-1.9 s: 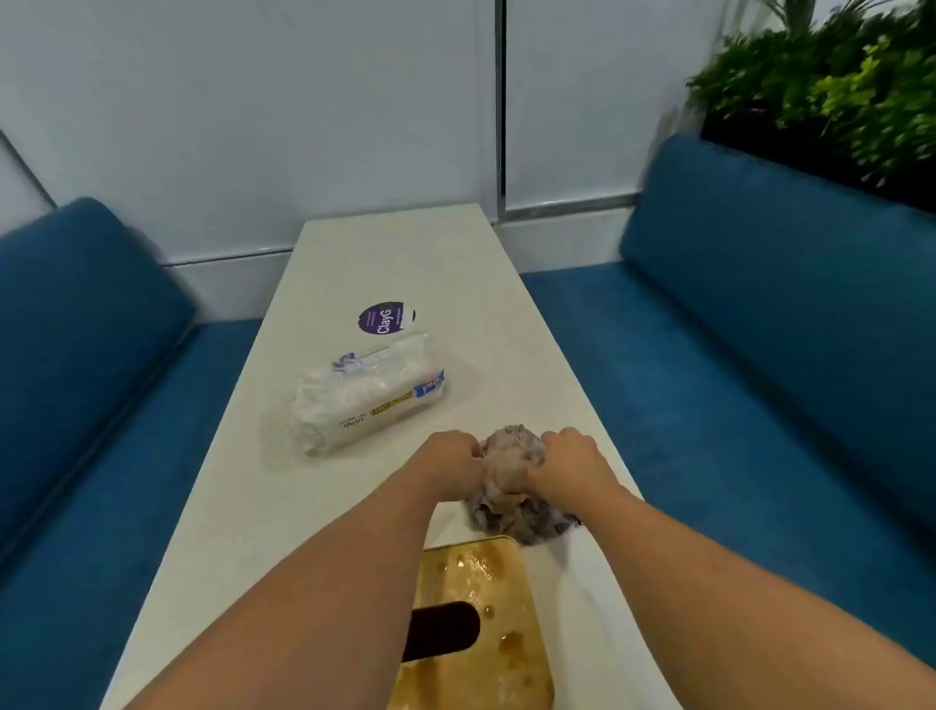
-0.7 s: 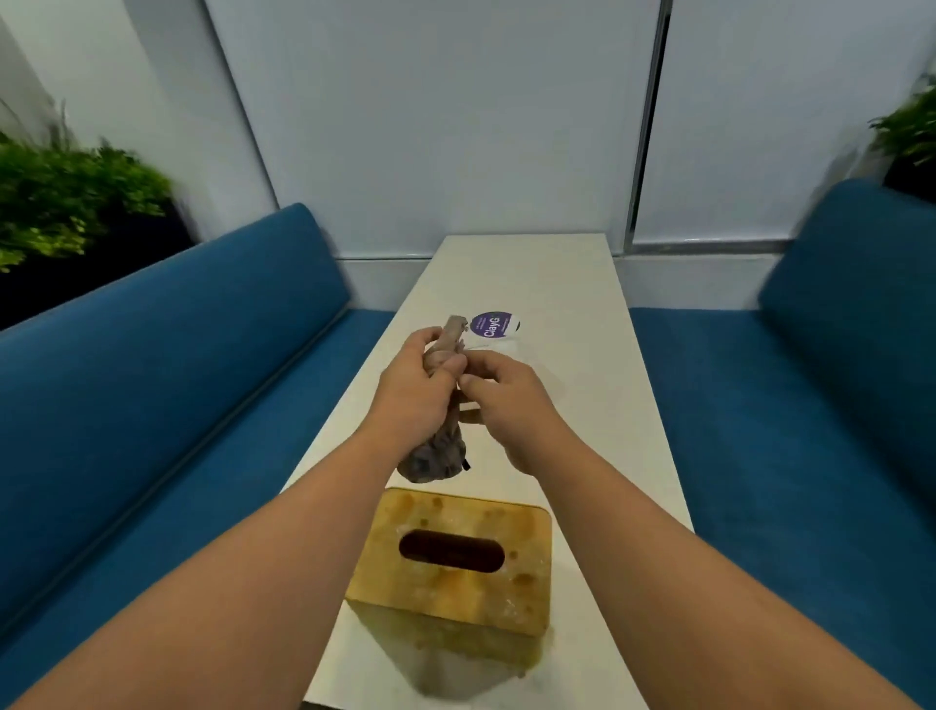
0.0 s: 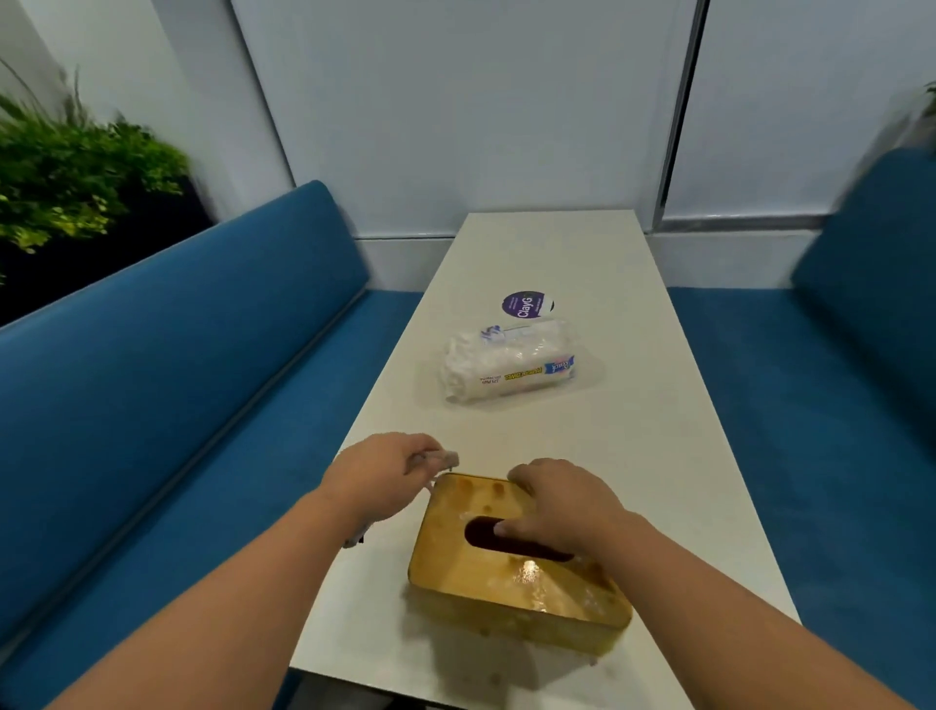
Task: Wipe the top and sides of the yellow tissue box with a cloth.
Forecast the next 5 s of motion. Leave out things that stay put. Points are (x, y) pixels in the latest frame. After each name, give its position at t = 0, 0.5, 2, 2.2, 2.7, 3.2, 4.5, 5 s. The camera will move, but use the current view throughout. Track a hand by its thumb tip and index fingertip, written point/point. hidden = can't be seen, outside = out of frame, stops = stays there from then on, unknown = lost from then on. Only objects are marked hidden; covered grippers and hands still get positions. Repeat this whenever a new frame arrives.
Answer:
grey patterned cloth: (433, 463) (466, 487) (444, 480) (446, 499) (452, 493) (447, 507) (490, 494) (467, 493)
left hand: (452, 452)/(446, 449) (472, 481)/(474, 470) (465, 468)/(455, 458) (466, 492)/(453, 487) (471, 483)/(461, 477) (466, 498)/(457, 492) (505, 483)/(493, 475) (486, 487)/(477, 479)
right hand: (491, 526)/(507, 480) (489, 519)/(503, 482) (489, 520)/(505, 477) (490, 520)/(503, 475) (490, 518)/(503, 473) (490, 518)/(504, 475) (501, 614)/(512, 478) (499, 613)/(511, 478)

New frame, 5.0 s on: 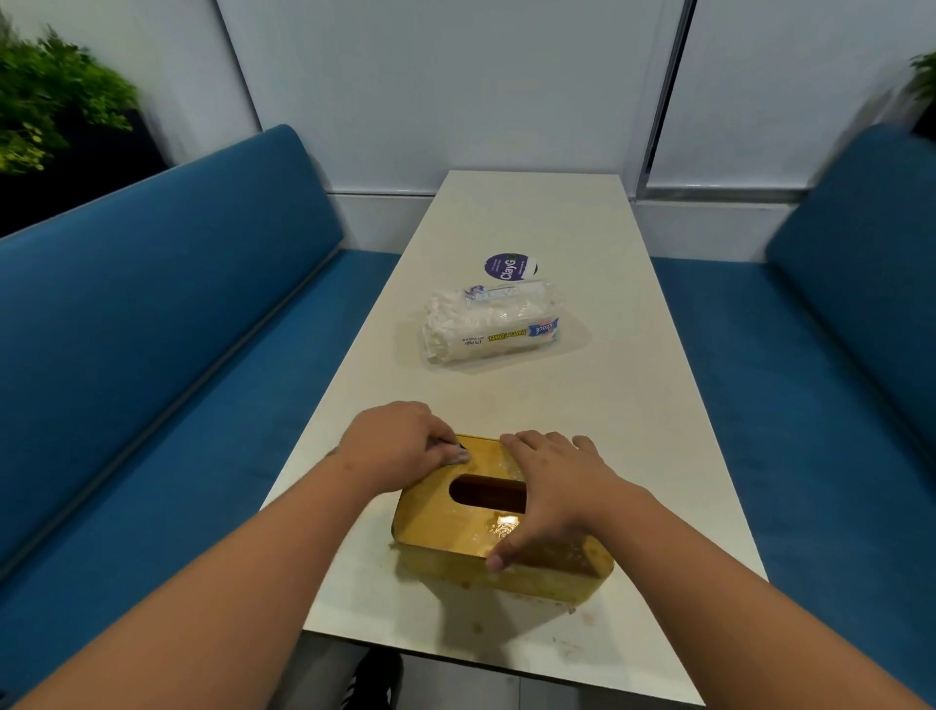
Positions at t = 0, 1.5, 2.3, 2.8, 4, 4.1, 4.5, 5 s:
grey patterned cloth: (452, 451) (468, 449) (412, 499) (418, 502) (429, 511) (433, 511) (462, 512) (473, 504)
left hand: (472, 444)/(462, 437) (487, 439)/(479, 431) (427, 486)/(424, 482) (433, 488)/(428, 483) (445, 505)/(444, 497) (450, 503)/(447, 495) (476, 503)/(471, 493) (487, 494)/(483, 485)

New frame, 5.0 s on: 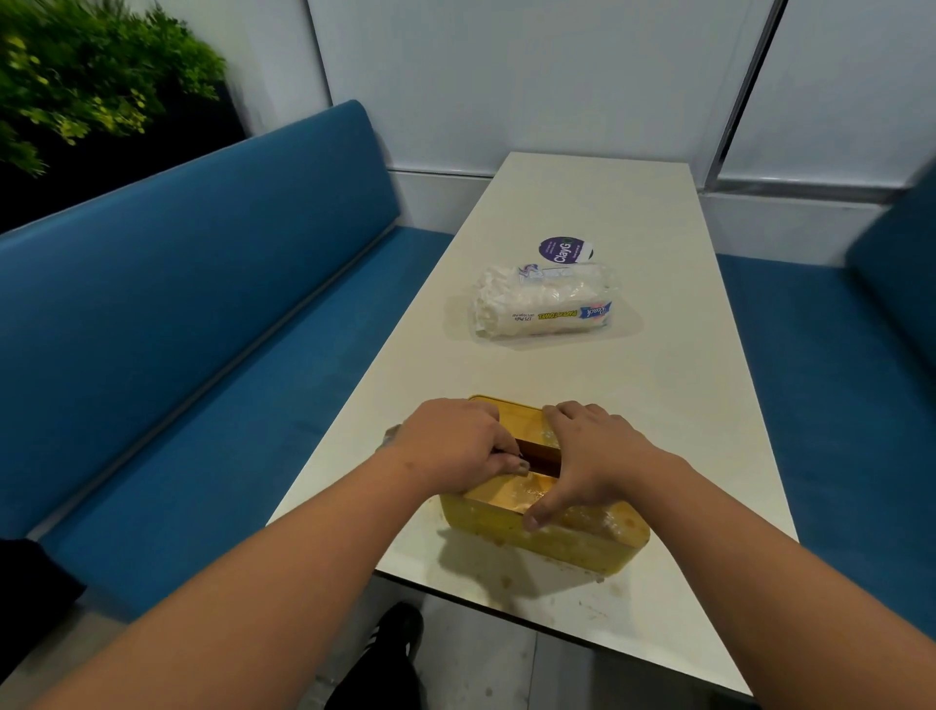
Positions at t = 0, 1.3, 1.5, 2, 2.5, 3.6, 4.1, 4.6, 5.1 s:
grey patterned cloth: (515, 464) (512, 496) (498, 497) (508, 479) (513, 470) (520, 499) (528, 488) (533, 472) (548, 497)
left hand: (529, 455)/(525, 448) (528, 492)/(518, 486) (512, 495)/(508, 490) (526, 472)/(519, 466) (529, 463)/(520, 458) (538, 493)/(534, 485) (544, 482)/(538, 474) (549, 468)/(541, 462) (561, 490)/(557, 484)
right hand: (521, 528)/(539, 414) (529, 534)/(548, 406) (530, 534)/(550, 412) (536, 533)/(551, 403) (545, 538)/(559, 405) (544, 535)/(559, 404) (546, 532)/(560, 401) (556, 536)/(565, 406) (556, 536)/(564, 402)

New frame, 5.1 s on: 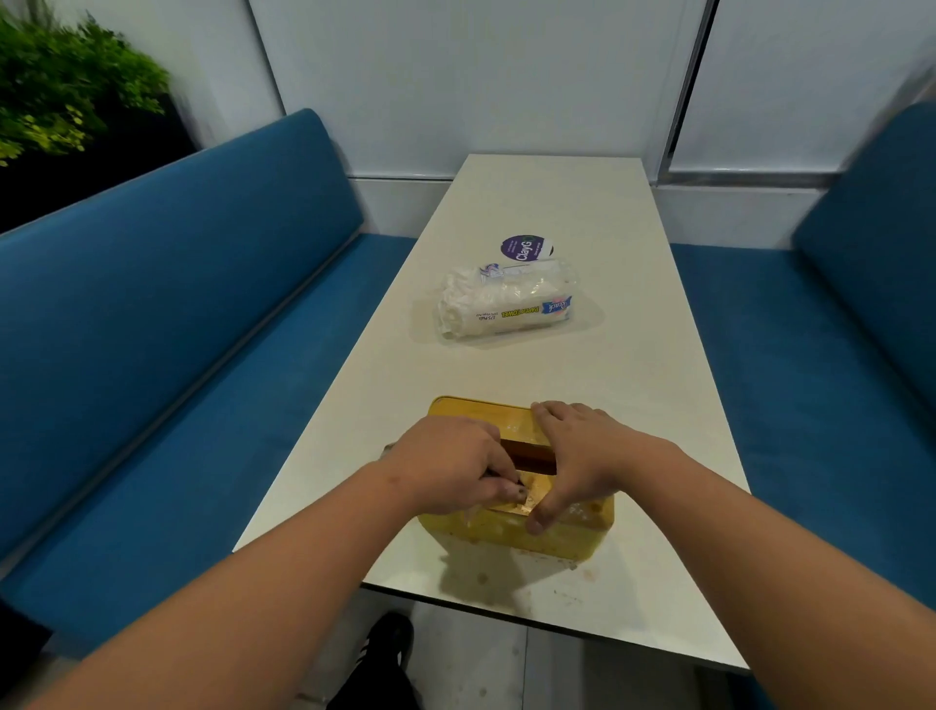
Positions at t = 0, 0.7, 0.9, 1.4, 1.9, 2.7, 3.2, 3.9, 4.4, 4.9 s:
grey patterned cloth: (515, 490) (518, 500) (488, 493) (524, 494) (503, 502) (472, 466) (491, 422) (520, 416) (510, 416) (504, 424)
left hand: (526, 483)/(524, 477) (531, 481)/(525, 477) (498, 478)/(499, 471) (514, 501)/(526, 488) (505, 507)/(510, 496) (476, 458)/(487, 455) (497, 411)/(504, 409) (530, 406)/(537, 403) (521, 407)/(528, 404) (511, 415)/(521, 410)

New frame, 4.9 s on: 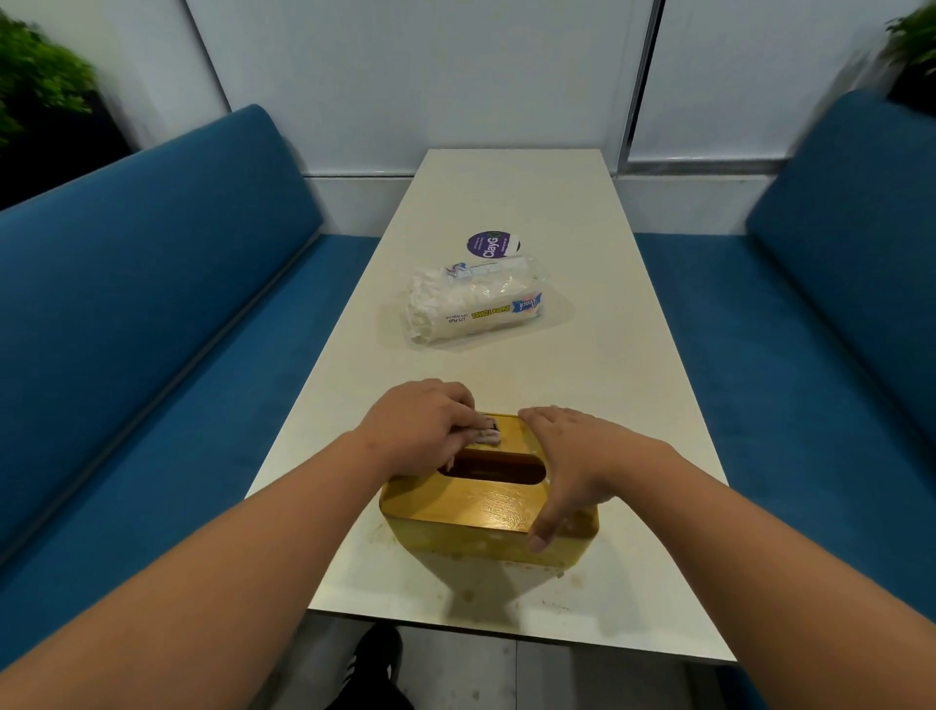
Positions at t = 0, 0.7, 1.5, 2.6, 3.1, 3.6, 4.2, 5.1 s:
grey patterned cloth: (481, 433) (478, 434) (507, 443) (477, 428) (426, 434) (422, 486) (502, 513) (634, 411)
left hand: (487, 424)/(497, 417) (483, 422)/(493, 415) (516, 432)/(525, 427) (492, 419)/(489, 406) (436, 430)/(435, 421) (433, 486)/(431, 477) (512, 507)/(508, 495) (515, 389)/(502, 357)
right hand: (527, 546)/(515, 408) (528, 546)/(514, 410) (528, 551)/(514, 422) (530, 546)/(515, 409) (528, 545)/(514, 407) (528, 549)/(515, 408) (527, 546)/(515, 405) (592, 352)/(591, 342)

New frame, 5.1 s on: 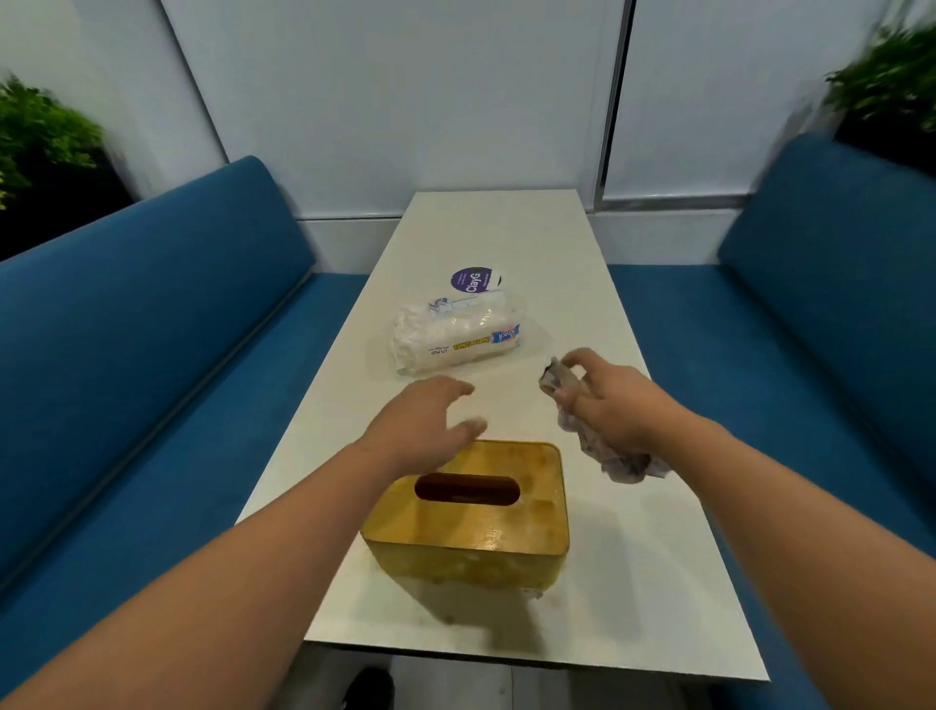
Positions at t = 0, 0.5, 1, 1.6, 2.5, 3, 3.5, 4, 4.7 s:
grey patterned cloth: (597, 432) (557, 452) (537, 452) (528, 460) (542, 470) (542, 478) stops
left hand: (487, 415)/(476, 385) (484, 471)/(479, 428) (484, 468)/(478, 426) (483, 468)/(479, 424) (480, 479)/(481, 424) (461, 562)/(485, 420) (462, 561)/(471, 431) stops
right hand: (555, 378)/(556, 369) (506, 428)/(505, 414) (513, 448)/(505, 427) (501, 451)/(497, 440) (509, 457)/(508, 444) stops

